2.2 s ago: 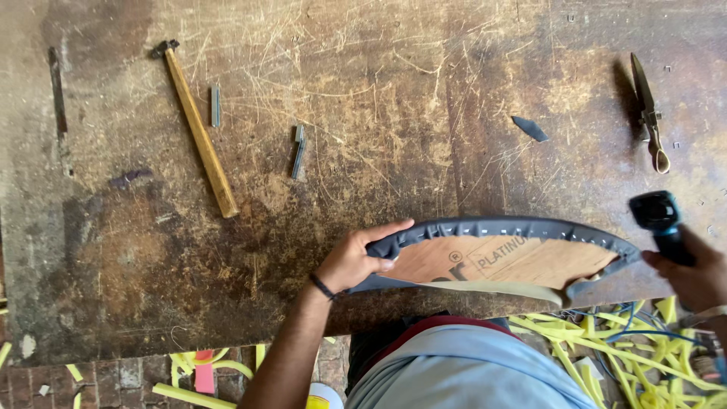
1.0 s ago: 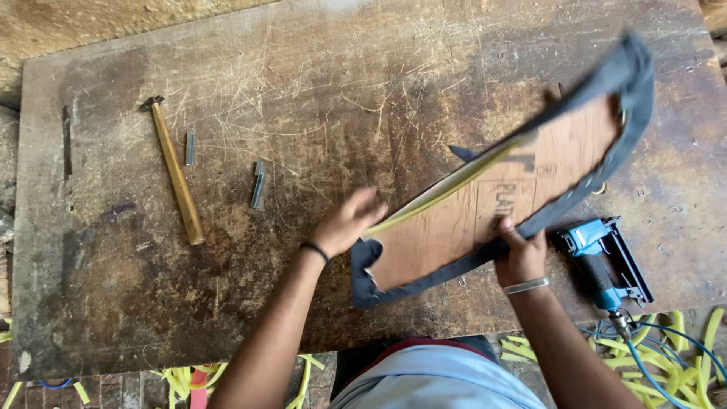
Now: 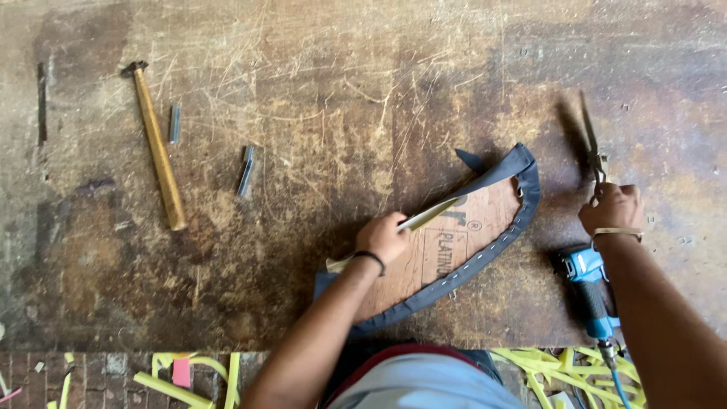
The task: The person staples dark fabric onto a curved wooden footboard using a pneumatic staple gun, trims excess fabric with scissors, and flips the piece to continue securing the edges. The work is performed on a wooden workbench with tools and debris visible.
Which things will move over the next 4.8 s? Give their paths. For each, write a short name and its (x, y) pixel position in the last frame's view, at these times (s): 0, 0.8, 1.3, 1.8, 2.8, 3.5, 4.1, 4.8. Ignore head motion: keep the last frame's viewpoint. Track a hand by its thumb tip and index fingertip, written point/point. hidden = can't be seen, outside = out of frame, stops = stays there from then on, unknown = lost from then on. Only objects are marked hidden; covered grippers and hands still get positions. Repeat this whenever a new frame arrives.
curved wooden board with dark fabric: (437, 244) (412, 238) (410, 240) (421, 240) (407, 241) (402, 245) (413, 239) (410, 239)
large metal scissors: (595, 153) (577, 172) (523, 233) (520, 256) (422, 293) (399, 293) (326, 173) (326, 173)
left hand: (407, 228)/(406, 221) (448, 184)/(451, 180) (455, 192)/(459, 195) (405, 209)/(397, 213) (336, 248)/(335, 247) (333, 262)/(325, 251) (335, 274)/(344, 266) (323, 269)/(346, 275)
right hand: (588, 204)/(600, 187) (571, 209)/(587, 220) (533, 258)/(549, 282) (534, 281)/(556, 301) (443, 307)/(467, 334) (418, 325)/(441, 344) (335, 270)/(326, 250) (329, 286)/(321, 280)

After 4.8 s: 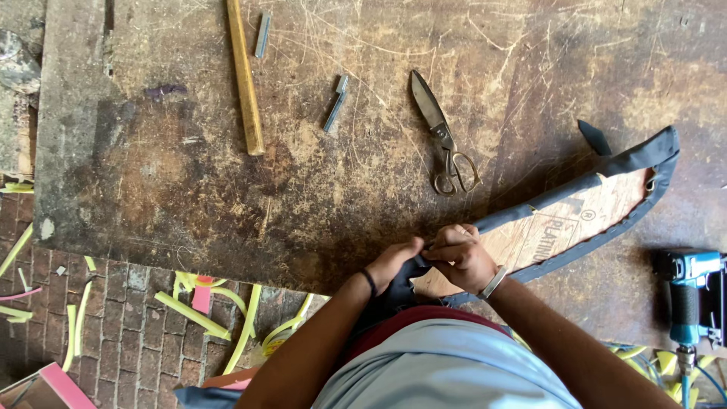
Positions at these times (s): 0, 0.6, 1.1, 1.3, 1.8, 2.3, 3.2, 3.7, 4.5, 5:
curved wooden board with dark fabric: (540, 231) (547, 224) (563, 179) (566, 180) (565, 181) (583, 192) (565, 212) (574, 193) (565, 193) (575, 195)
blue pneumatic staple gun: (691, 295) (694, 279) (541, 288) (505, 276) (509, 274) (667, 280) (701, 252) (701, 252) (674, 261) outside
left hand: (417, 242)/(437, 252) (441, 255)/(443, 234) (461, 241)/(463, 207) (454, 244)/(463, 205) (459, 246)/(461, 211) (445, 306)/(448, 244) (653, 138)/(635, 108) (680, 124)/(686, 71) (616, 129)/(630, 68) (616, 134)/(633, 69)
right hand: (430, 263)/(426, 256) (649, 290)/(719, 283) (527, 316)/(535, 297) (491, 298)/(503, 313) (497, 298)/(507, 304) (642, 278)/(686, 265) (678, 131)/(651, 124) (661, 126)/(631, 129) (630, 232)/(651, 229) (707, 211)/(717, 191)

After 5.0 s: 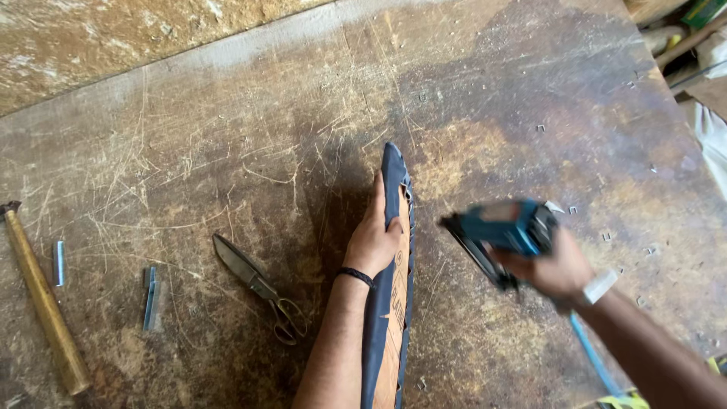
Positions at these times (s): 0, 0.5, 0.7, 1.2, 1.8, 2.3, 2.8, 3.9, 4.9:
blue pneumatic staple gun: (505, 236) (441, 183) (442, 194) (451, 202) (487, 231) (487, 231) (487, 231) (456, 232) (513, 275)
left hand: (394, 223)/(370, 172) (394, 219)/(366, 169) (396, 221)/(365, 168) (409, 231)/(368, 167) (402, 237)/(385, 206) (397, 266)/(385, 231) (421, 248)/(397, 204) (397, 268)/(376, 218) (396, 257)/(374, 204)
right hand: (496, 258)/(500, 230) (443, 204)/(450, 187) (444, 218)/(444, 194) (454, 228)/(470, 217) (417, 239)/(412, 252) (440, 226)/(425, 224) (423, 232)/(411, 232) (450, 253)/(460, 238) (482, 292)/(504, 247)

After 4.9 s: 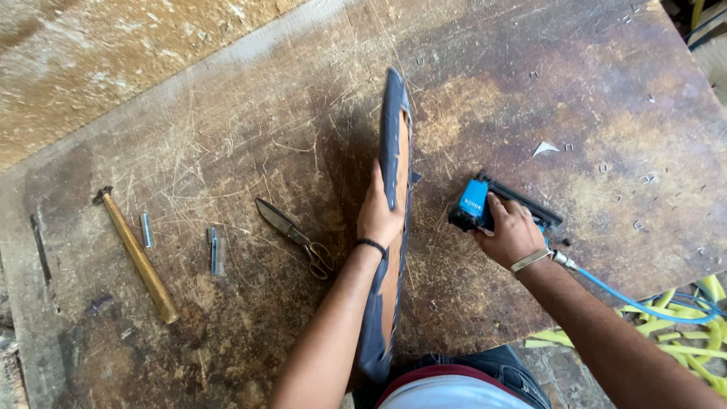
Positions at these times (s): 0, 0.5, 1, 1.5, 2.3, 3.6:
curved wooden board with dark fabric: (391, 227) (394, 211) (395, 209) (378, 212) (373, 202) (404, 197)
blue pneumatic staple gun: (500, 211) (497, 205) (497, 205) (497, 205) (412, 213) (487, 214)
left hand: (395, 204)/(372, 158) (391, 233)/(376, 207) (401, 239)/(380, 202) (386, 240)/(355, 205) (381, 240)/(351, 202) (424, 295)/(385, 250)
right hand: (471, 228)/(489, 186) (411, 220)/(405, 227) (411, 208)/(400, 219) (393, 219)/(393, 218) (414, 233)/(428, 216) (422, 277)/(421, 275)

